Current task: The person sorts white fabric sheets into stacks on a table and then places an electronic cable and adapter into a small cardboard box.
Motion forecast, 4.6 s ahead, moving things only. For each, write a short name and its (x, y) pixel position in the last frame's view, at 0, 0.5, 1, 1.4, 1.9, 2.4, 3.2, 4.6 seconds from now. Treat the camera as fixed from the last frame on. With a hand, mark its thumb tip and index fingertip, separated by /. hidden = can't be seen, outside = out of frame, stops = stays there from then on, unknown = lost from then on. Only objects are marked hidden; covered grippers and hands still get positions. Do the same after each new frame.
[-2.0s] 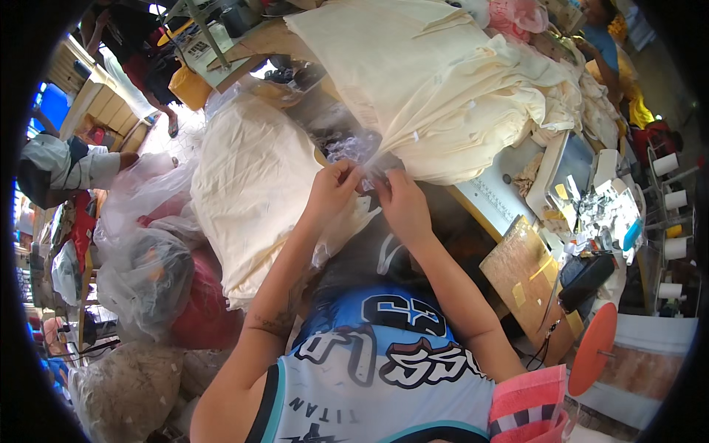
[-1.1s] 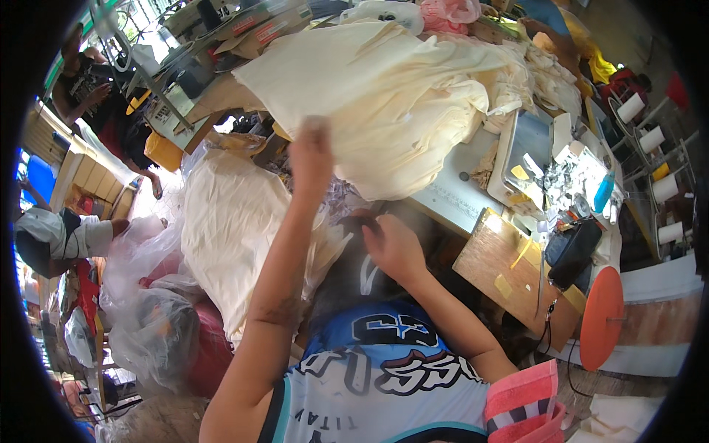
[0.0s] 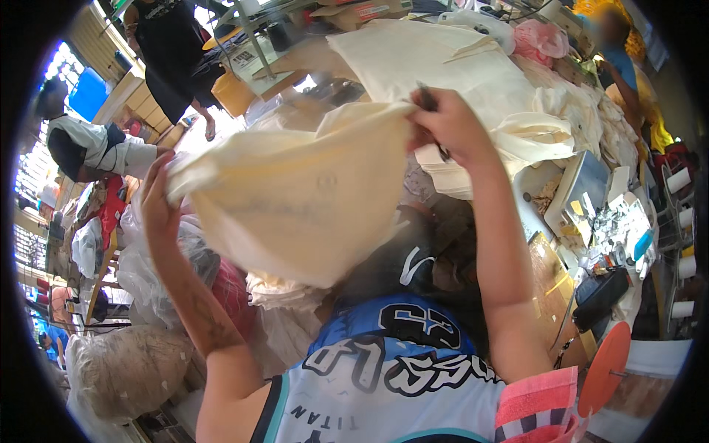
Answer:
black thread snips: (429, 105) (388, 160) (417, 200) (420, 208) (415, 205) (473, 243) (538, 136) (459, 105)
cream fabric shirt piece: (299, 194) (277, 163) (307, 182) stops
cream fabric shirt piece: (443, 83) (443, 83) (443, 83) (443, 83) (443, 83) (443, 83) (427, 159) (251, 144)
left hand: (159, 168)/(167, 157) (170, 228)/(169, 218) (311, 191)/(311, 188) (405, 192)/(405, 192) (403, 196)/(401, 200) (463, 195)/(465, 171) (212, 155)/(241, 149) (53, 251)/(61, 216)
right hand: (408, 110)/(409, 110) (380, 163)/(376, 161) (406, 202)/(413, 195) (417, 212)/(428, 216) (417, 205)/(425, 209) (462, 232)/(474, 235) (530, 140)/(550, 132) (460, 104)/(465, 98)

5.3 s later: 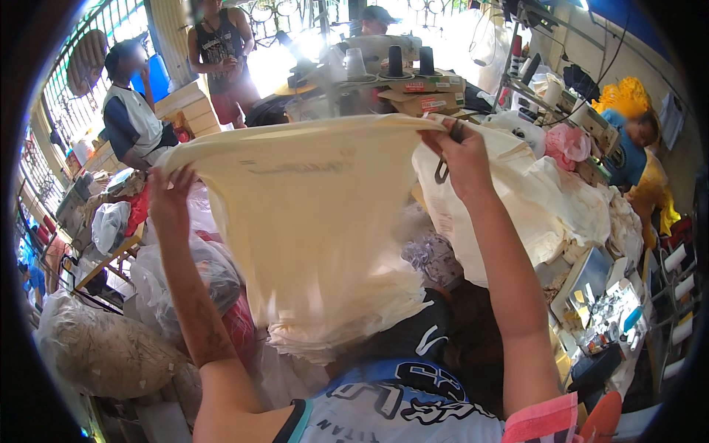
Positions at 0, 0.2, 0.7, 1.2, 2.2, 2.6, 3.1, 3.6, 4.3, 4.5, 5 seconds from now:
black thread snips: (456, 133) (450, 182) (441, 279) (442, 289) (470, 311) (482, 285) (502, 235) (477, 151) (454, 276) (453, 287) (461, 299)
cream fabric shirt piece: (316, 210) (299, 190) (337, 261) (351, 249) (351, 249) (351, 249) (351, 249) (351, 249) hidden hidden hidden
cream fabric shirt piece: (515, 194) (515, 194) (515, 194) (515, 194) (521, 210) (434, 219) (329, 276) (338, 183) (371, 251) stops
left hand: (157, 172)/(170, 161) (158, 226)/(165, 221) (284, 301)/(273, 295) (429, 255)/(431, 254) (470, 223)/(480, 206) (251, 180)/(254, 169) (105, 252)/(112, 235) (157, 168)/(159, 152) (359, 272)/(358, 265) (423, 258)/(425, 253) (427, 267)/(424, 272)
right hand: (432, 135)/(428, 130) (431, 184)/(428, 173) (437, 286)/(437, 279) (444, 293)/(453, 291) (467, 310)/(474, 312) (495, 299)/(507, 291) (479, 243)/(478, 234) (450, 143)/(445, 148) (443, 277)/(450, 279) (449, 288)/(455, 291) (433, 273)/(439, 276)

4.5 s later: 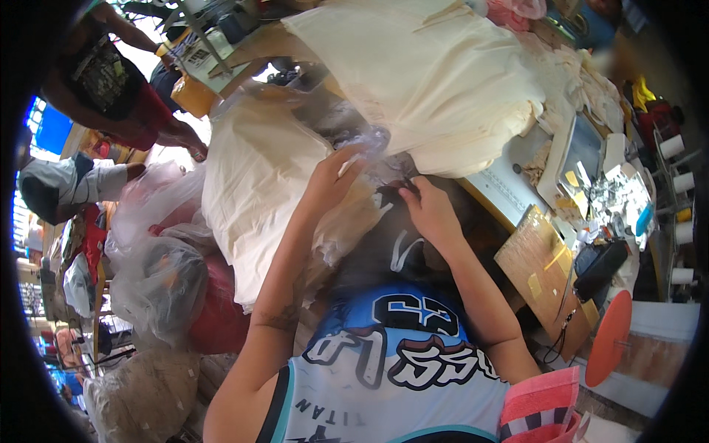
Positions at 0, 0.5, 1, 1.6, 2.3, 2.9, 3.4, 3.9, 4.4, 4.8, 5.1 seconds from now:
black thread snips: (409, 186) (422, 199) (436, 213) (455, 210) (463, 90) (563, 111) (491, 147) (506, 198) (515, 210) (475, 229) (477, 233)
cream fabric shirt piece: (421, 83) (421, 83) (421, 83) (425, 72) (279, 200) (285, 238) (276, 243) (299, 247) (348, 231) (357, 237) (356, 235)
left hand: (360, 162)/(361, 154) (369, 171)/(368, 177) (401, 164)/(407, 131) (348, 107)/(350, 98) (60, 338)/(57, 299) (64, 308)/(77, 289) (93, 264)/(113, 265) (149, 238)/(163, 246) (263, 197)/(269, 206) (298, 221)/(305, 224) (293, 218)/(299, 224)
right hand: (403, 190)/(413, 191) (377, 176)/(386, 178) (428, 214)/(440, 210) (447, 214)/(460, 211) (459, 97)/(450, 76) (515, 126)/(523, 102) (467, 186)/(478, 152) (482, 206)/(489, 201) (496, 208)/(499, 206) (470, 232)/(473, 229) (470, 232)/(470, 227)

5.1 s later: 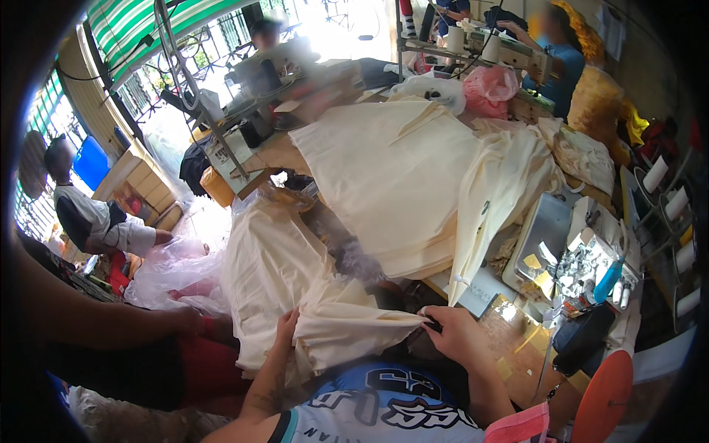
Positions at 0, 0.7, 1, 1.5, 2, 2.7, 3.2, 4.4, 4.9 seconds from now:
black thread snips: (432, 324) (428, 327) (430, 327) (430, 324) (429, 324) (426, 325) (427, 326) (422, 335) (420, 333)
right hand: (424, 325)/(426, 320) (423, 330)/(426, 324) (424, 331)/(425, 325) (422, 327)/(422, 321) (421, 327)/(423, 321) (416, 325)/(420, 320) (416, 327)/(420, 321) (413, 334)/(416, 328) (413, 334)/(416, 328)

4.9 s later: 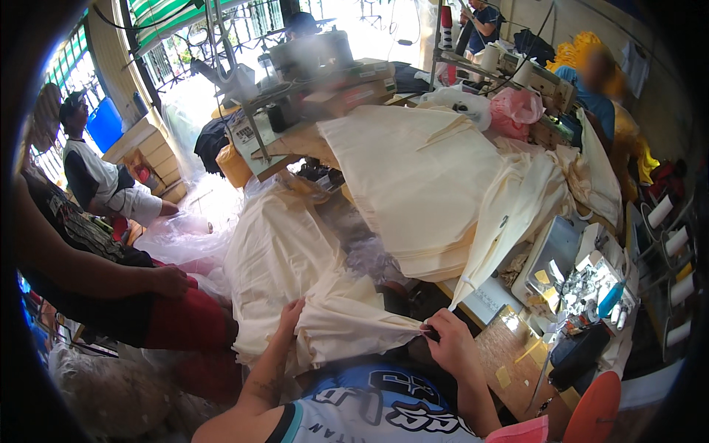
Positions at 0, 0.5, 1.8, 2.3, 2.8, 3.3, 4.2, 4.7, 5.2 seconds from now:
black thread snips: (432, 333) (428, 333) (429, 329) (429, 333) (425, 330) (426, 330) (536, 328) (410, 294) (358, 276)
cream fabric shirt piece: (348, 324) (349, 324) (344, 312) (348, 314) (346, 313) (346, 317) (366, 313) (285, 243) (270, 256)
left hand: (303, 298)/(306, 302) (303, 297)/(308, 302) (402, 354)/(408, 355) outside outside outside (255, 305)/(246, 294) (166, 199)/(158, 192) (238, 327)/(236, 320)
right hand: (425, 334)/(429, 328) (426, 335)/(426, 328) (424, 335)/(424, 325) (421, 334)/(428, 329) (418, 332)/(424, 327) (418, 332)/(424, 326) (512, 307)/(515, 302) (345, 123)/(352, 126) (351, 272)/(358, 274)

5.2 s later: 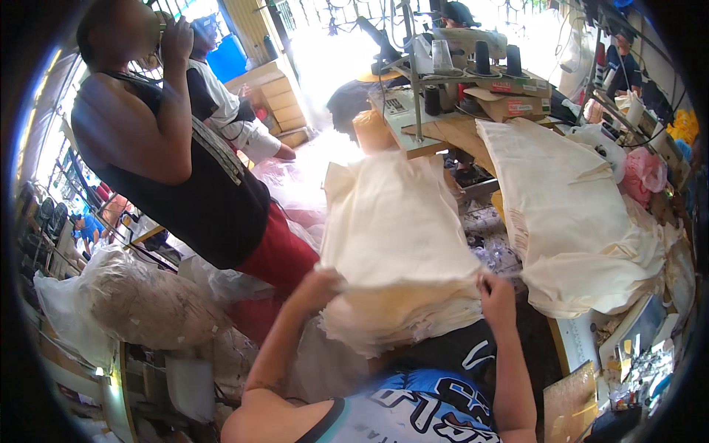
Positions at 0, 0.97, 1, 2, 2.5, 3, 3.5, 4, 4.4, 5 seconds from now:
black thread snips: (486, 287) (557, 343) (561, 345) (562, 353) (562, 353) (502, 310) (505, 308) (543, 279) (596, 268) (615, 337)
cream fabric shirt piece: (393, 233) (406, 254) stops
cream fabric shirt piece: (565, 216) (565, 216) (565, 216) (565, 216) (565, 216) (565, 216) (565, 216) (565, 216) (565, 216) (591, 263)
left hand: (342, 295)/(342, 286) (452, 305)/(455, 281) (455, 311)/(460, 287) (457, 322)/(465, 298) (497, 292)/(498, 276) (491, 294)/(489, 296) (492, 289)/(490, 291) (486, 333)/(492, 324) (488, 339)/(495, 328) (523, 242)/(524, 227)
right hand: (483, 281)/(486, 284) (552, 337)/(557, 341) (555, 338)/(559, 343) (557, 352)/(562, 356) (554, 351)/(559, 353) (498, 312)/(504, 317) (502, 308)/(506, 310) (537, 276)/(546, 279) (589, 272)/(595, 271) (603, 324)/(623, 315)

